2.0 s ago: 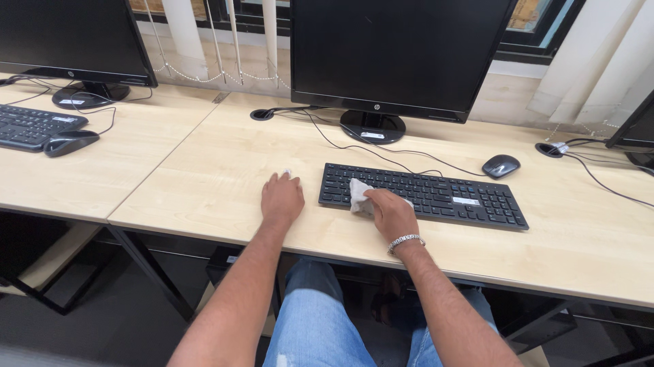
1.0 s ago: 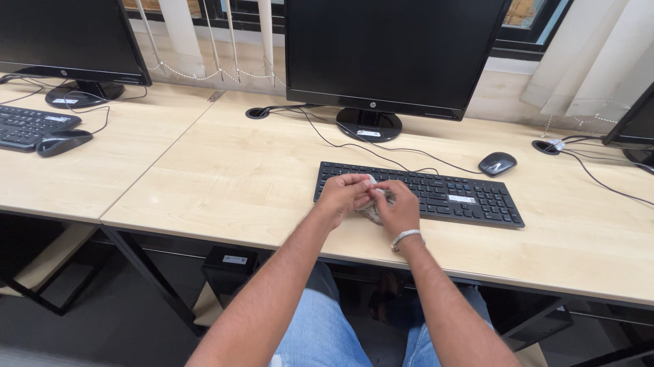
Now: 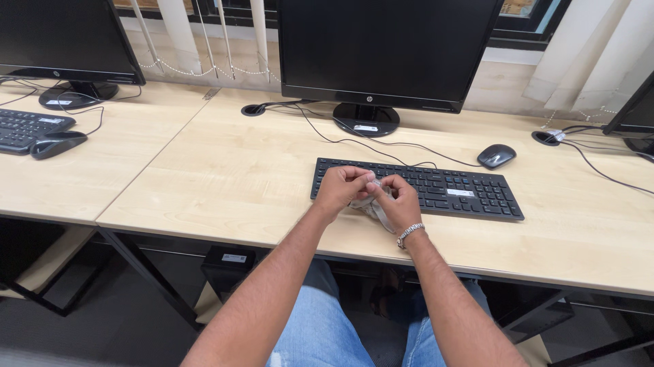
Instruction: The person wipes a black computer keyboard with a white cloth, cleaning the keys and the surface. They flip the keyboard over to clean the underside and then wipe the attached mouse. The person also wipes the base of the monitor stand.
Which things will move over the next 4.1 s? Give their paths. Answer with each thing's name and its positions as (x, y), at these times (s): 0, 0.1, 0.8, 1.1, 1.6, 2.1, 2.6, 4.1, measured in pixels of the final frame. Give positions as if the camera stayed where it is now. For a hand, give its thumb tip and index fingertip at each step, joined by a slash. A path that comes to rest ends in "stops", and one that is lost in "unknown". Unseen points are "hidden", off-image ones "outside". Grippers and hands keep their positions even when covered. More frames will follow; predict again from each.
white cloth: (374, 204) (374, 205) (377, 202) (384, 210) (388, 209) (387, 211) (388, 213) (374, 191)
small translucent sticker: (373, 178) (372, 177) (381, 176) (430, 179) (471, 173) (466, 170) (466, 171) (473, 173)
left hand: (371, 177)/(372, 178) (371, 177)/(372, 177) (369, 175)/(365, 173) (383, 188)/(375, 170) (379, 190)/(383, 176) (378, 193)/(381, 180) (380, 195)/(382, 182) (345, 201)/(320, 164)
right hand: (375, 184)/(378, 189) (375, 186)/(376, 188) (392, 178)/(390, 181) (440, 184)/(440, 180) (476, 172)/(479, 172) (471, 173)/(468, 171) (486, 191)/(470, 171) (394, 193)/(388, 174)

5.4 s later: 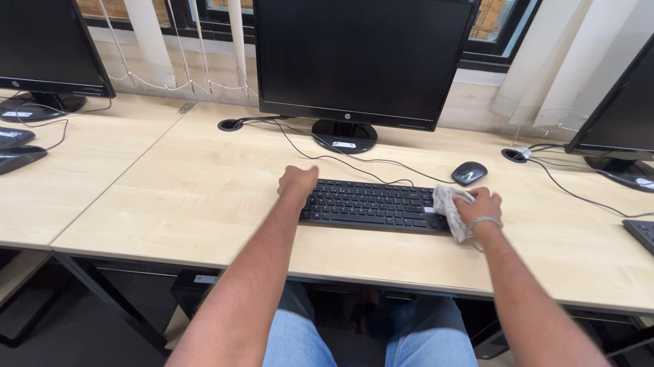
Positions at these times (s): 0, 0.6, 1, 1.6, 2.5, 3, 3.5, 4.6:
black keyboard: (388, 206) (376, 183) (374, 184) (376, 195) (370, 199) (369, 201) (366, 204) (376, 196)
white cloth: (453, 209) (452, 199) (451, 215) (449, 229) (453, 232) (475, 199) (392, 203) (377, 187)
left hand: (317, 168)/(301, 179) (269, 139)/(284, 154) (274, 169)/(280, 159) (291, 188)/(285, 175) (377, 222)/(381, 187) (377, 223)/(378, 210) (343, 208)/(335, 203) (303, 173)/(300, 164)
right hand: (456, 200)/(474, 191) (456, 179)/(463, 164) (460, 198)/(462, 180) (454, 219)/(453, 203) (466, 212)/(462, 209) (497, 179)/(484, 180) (406, 211)/(399, 194) (387, 173)/(388, 166)

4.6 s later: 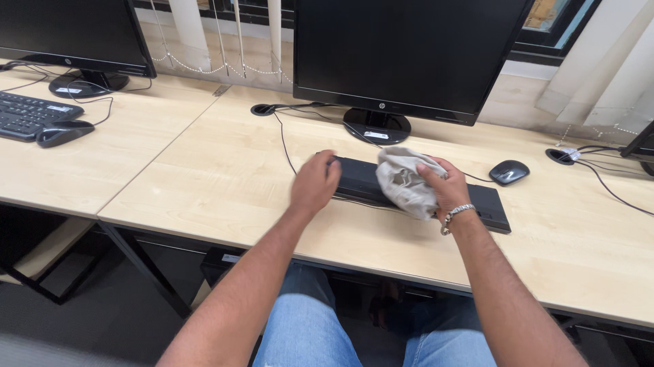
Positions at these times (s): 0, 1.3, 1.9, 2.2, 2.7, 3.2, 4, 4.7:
white cloth: (409, 181) (351, 175) (344, 174) (346, 172) (348, 172) (344, 171) (343, 165) (369, 172)
left hand: (335, 163)/(332, 154) (342, 199)/(320, 168) (328, 196)/(312, 156) (328, 192)/(317, 152) (329, 194)/(314, 155) (332, 197)/(315, 160) stops
right hand: (421, 167)/(422, 160) (346, 188)/(349, 170) (323, 183)/(334, 168) (319, 180)/(326, 165) (322, 174)/(333, 160) (316, 175)/(326, 163) (312, 171)/(324, 158) (330, 168)/(353, 158)

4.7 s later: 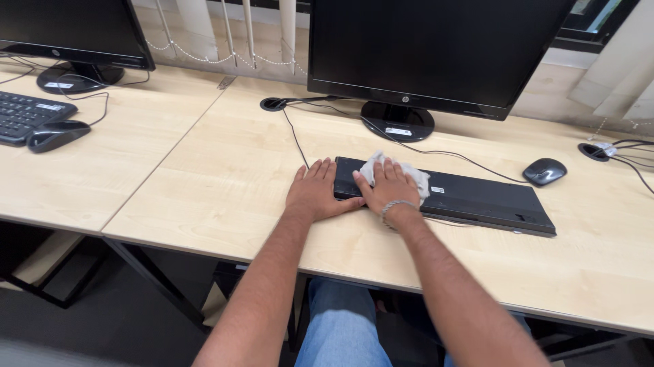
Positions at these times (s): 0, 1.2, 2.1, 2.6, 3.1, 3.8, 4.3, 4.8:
white cloth: (394, 177) (366, 184) (411, 191) (410, 197) (388, 193) (379, 195) (392, 194) (389, 194)
left hand: (359, 206)/(331, 163) (353, 206)/(341, 159) (360, 206)/(335, 163) (357, 193)/(336, 183) (334, 183)/(333, 169) stops
right hand: (352, 175)/(375, 160) (346, 195)/(343, 183) (389, 198)/(387, 189) (382, 205)/(381, 190) (366, 201)/(363, 190) (356, 200)/(355, 186) (365, 196)/(367, 194) (366, 193)/(367, 192)

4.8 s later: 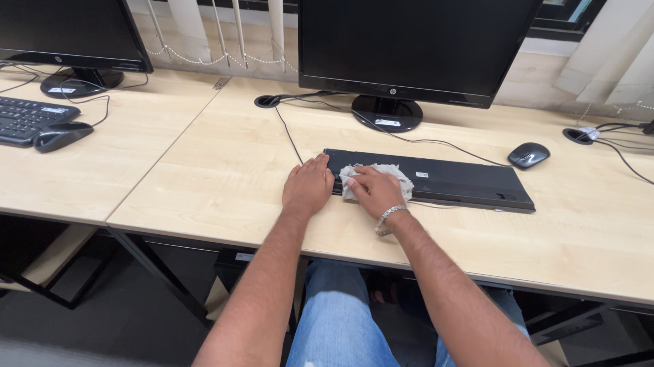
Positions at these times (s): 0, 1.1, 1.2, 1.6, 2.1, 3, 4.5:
black keyboard: (427, 182) (425, 184) (425, 183) (422, 184) (420, 186) (424, 185) (403, 182)
white cloth: (376, 181) (381, 182) (368, 182) (427, 188) (393, 191) (363, 184) (459, 195)
left hand: (326, 172)/(324, 157) (333, 173)/(324, 156) (331, 175)/(322, 157) (329, 176)/(321, 159) (323, 177)/(321, 163) (321, 177)/(322, 163) (385, 182)/(377, 167)
right hand: (355, 181)/(355, 181) (351, 189)/(356, 173) (344, 192)/(345, 175) (395, 187)/(410, 173) (368, 199)/(366, 182) (336, 193)/(337, 178) (434, 201)/(434, 194)

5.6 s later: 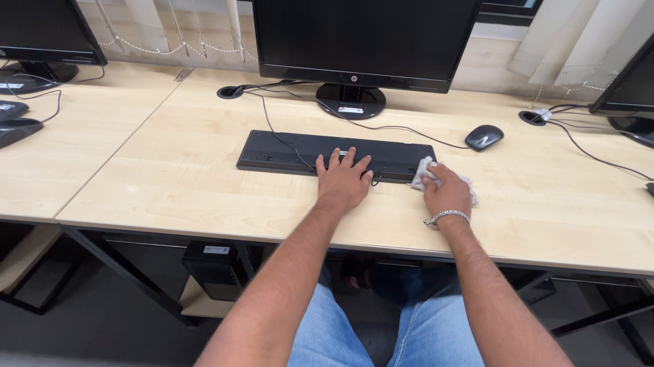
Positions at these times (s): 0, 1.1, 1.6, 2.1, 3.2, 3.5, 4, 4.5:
black keyboard: (340, 158) (337, 167) (338, 167) (335, 166) (334, 165) (331, 165) stops
white cloth: (434, 177) (430, 178) (411, 165) (382, 185) (383, 174) (381, 175) (372, 166) (376, 173)
left hand: (369, 174)/(367, 157) (427, 181)/(424, 171) (402, 156)/(394, 139) (373, 157)/(373, 148) (404, 191)/(410, 184) (401, 191)/(410, 183) (393, 168)/(394, 159) (395, 184)/(399, 177)
right hand: (427, 180)/(429, 169) (433, 183)/(434, 174) (413, 182)/(413, 158) (413, 190)/(422, 169) (426, 192)/(423, 171) (422, 194)/(419, 173) stops

